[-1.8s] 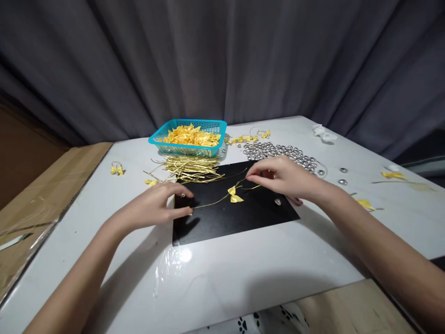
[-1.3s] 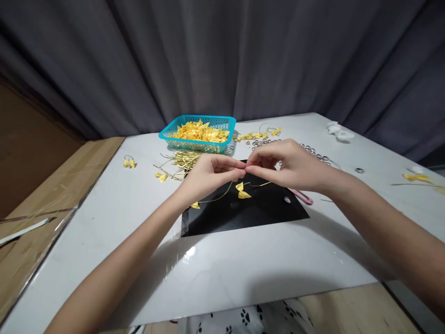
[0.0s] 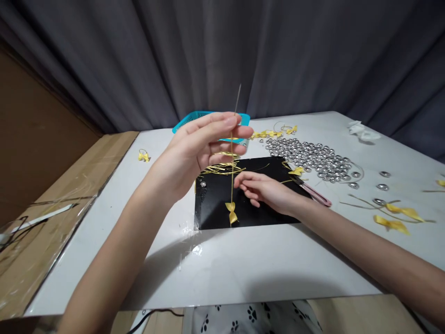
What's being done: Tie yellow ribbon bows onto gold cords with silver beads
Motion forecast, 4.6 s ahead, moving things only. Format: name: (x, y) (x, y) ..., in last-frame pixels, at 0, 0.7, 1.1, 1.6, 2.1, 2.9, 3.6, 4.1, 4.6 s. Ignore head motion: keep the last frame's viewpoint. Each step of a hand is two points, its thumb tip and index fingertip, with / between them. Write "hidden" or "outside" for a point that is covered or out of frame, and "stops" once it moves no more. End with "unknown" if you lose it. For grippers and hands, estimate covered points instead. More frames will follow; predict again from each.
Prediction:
yellow ribbon bow with gold cord: (232, 212) (231, 212) (233, 208) (235, 208) (253, 200) (248, 200) stops
silver bead: hidden hidden hidden hidden hidden (264, 191) (252, 204) (251, 206) (249, 215)
sewing needle: (238, 100) hidden hidden hidden (199, 203) (246, 211) stops
left hand: (237, 116)/(240, 123) (225, 133)/(225, 137) (236, 150)/(234, 154) (222, 151)/(218, 156) (198, 199)/(196, 206) (249, 219)/(247, 227) (251, 218)/(250, 225) (249, 217)/(248, 223) (249, 215)/(248, 218)
right hand: (240, 185)/(236, 186) (234, 207)/(230, 211) (240, 204)/(233, 207) (236, 207)/(232, 207) (246, 206)/(250, 200) (261, 192)/(259, 187) (253, 200)/(244, 204) (252, 204)/(243, 204) (251, 207)/(243, 208)

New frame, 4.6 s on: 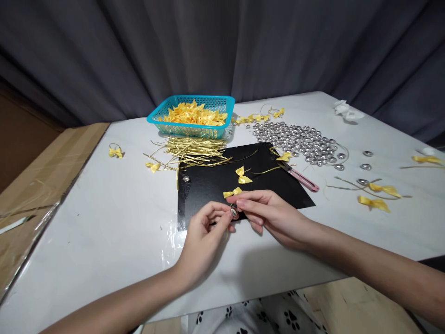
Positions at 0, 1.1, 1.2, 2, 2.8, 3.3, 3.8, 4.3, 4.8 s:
yellow ribbon bow with gold cord: (232, 193) (234, 196) (233, 193) (225, 188) (222, 188) (224, 189) (226, 190) (221, 189) (219, 185)
silver bead: (234, 211) (237, 201) (234, 198) (227, 198) (225, 203) (226, 203) (226, 203) (226, 204) (239, 186)
sewing needle: (232, 210) hidden hidden (280, 168) (241, 172) (243, 175) (232, 187) (243, 160) (273, 88)
left hand: (234, 211)/(234, 214) (231, 196)/(232, 195) (229, 196)/(231, 195) (223, 189)/(217, 187) (223, 194)/(217, 186) (223, 192)/(217, 186) (225, 191)/(220, 188) (220, 188)/(227, 188) (219, 186)/(218, 184)
right hand: (236, 202)/(228, 203) (313, 114)/(300, 114) (334, 106)/(335, 93) (288, 157)/(279, 166) (247, 169)/(243, 173) (245, 170)/(246, 176) (232, 188)/(234, 192) (227, 191)/(228, 195) (271, 112)/(269, 122)

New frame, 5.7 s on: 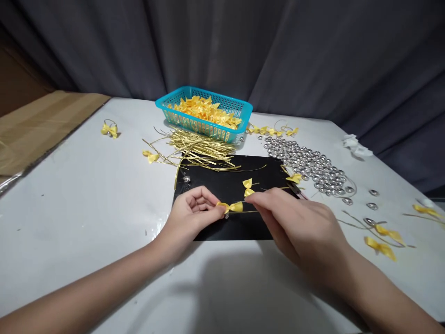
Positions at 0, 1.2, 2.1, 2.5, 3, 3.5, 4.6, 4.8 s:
yellow ribbon bow with gold cord: (230, 208) (231, 208) (230, 207) (232, 203) (235, 204) (236, 200) (239, 198) (240, 200)
sewing needle: (241, 201) (239, 209) (238, 209) (237, 207) (236, 209) hidden hidden hidden
left hand: (230, 207)/(217, 207) (231, 207)/(224, 209) (232, 207)/(226, 208) (233, 208)/(232, 208) (228, 214)/(237, 215) (224, 215)/(237, 215) (221, 222)/(238, 214) (219, 226)/(239, 217)
right hand: (259, 205)/(248, 202) (256, 214)/(246, 225) (256, 216)/(245, 226) (255, 217)/(245, 226) (250, 217)/(235, 213) (245, 215)/(234, 221) (235, 212)/(236, 230) (235, 213)/(239, 233)

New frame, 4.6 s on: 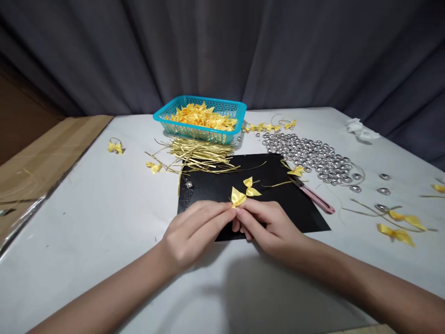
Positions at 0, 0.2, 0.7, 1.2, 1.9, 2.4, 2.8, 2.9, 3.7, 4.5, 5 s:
yellow ribbon bow with gold cord: (237, 199) (238, 200) (236, 199) (236, 199) (239, 210) (235, 201) (233, 196) (233, 196) (232, 207) (226, 199) (227, 202)
silver bead: hidden hidden hidden (229, 202) (230, 202) (228, 204) (232, 203) (232, 203) (230, 213) hidden hidden
left hand: (222, 223)/(236, 214) (220, 227)/(237, 216) (221, 224)/(233, 215) (223, 229)/(236, 218) (228, 235)/(242, 223) (225, 218)/(234, 214) (218, 211)/(230, 207) (219, 210)/(229, 207) (224, 209)/(226, 210) (224, 209)/(224, 203) (221, 199)/(225, 207)
right hand: (235, 212)/(238, 230) (235, 213)/(241, 232) (237, 210)/(237, 214) (240, 207)/(230, 209) (248, 202)/(241, 213) (291, 164)/(284, 180) unknown

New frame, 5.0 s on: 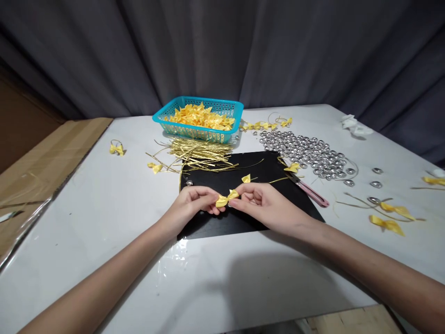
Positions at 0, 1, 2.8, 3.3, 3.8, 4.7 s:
yellow ribbon bow with gold cord: (227, 199) (220, 200) (216, 205) (216, 205) (216, 205) (222, 215)
silver bead: hidden (224, 205) (220, 207) (220, 207) (220, 207) (219, 225)
left hand: (221, 196)/(225, 204) (231, 196)/(224, 202) unknown
right hand: (221, 205)/(234, 206) (225, 203)/(230, 209) (248, 183)/(249, 184) (246, 186)/(247, 187) (240, 191)/(241, 193) (232, 210)/(231, 222)

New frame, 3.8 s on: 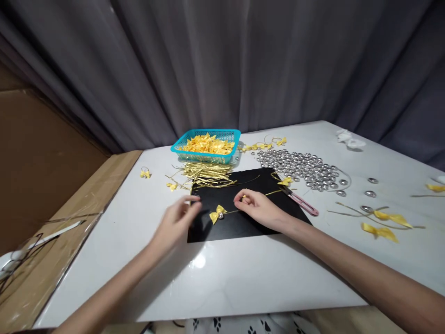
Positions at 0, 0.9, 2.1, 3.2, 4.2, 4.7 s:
yellow ribbon bow with gold cord: (218, 214) (217, 219) (217, 211) (219, 214) (223, 207) (223, 207)
silver bead: (221, 216) (215, 227) hidden (211, 214) (225, 210) (225, 210)
left hand: (209, 207)/(207, 202) (210, 213)/(208, 215) (215, 210)/(212, 206) (219, 216)/(220, 215) (212, 197)/(213, 196) (234, 181)/(236, 185)
right hand: (234, 203)/(237, 205) (220, 213)/(223, 224) (248, 181)/(250, 181) (220, 214)/(219, 207) (238, 173)/(236, 176) (229, 186)/(230, 192)

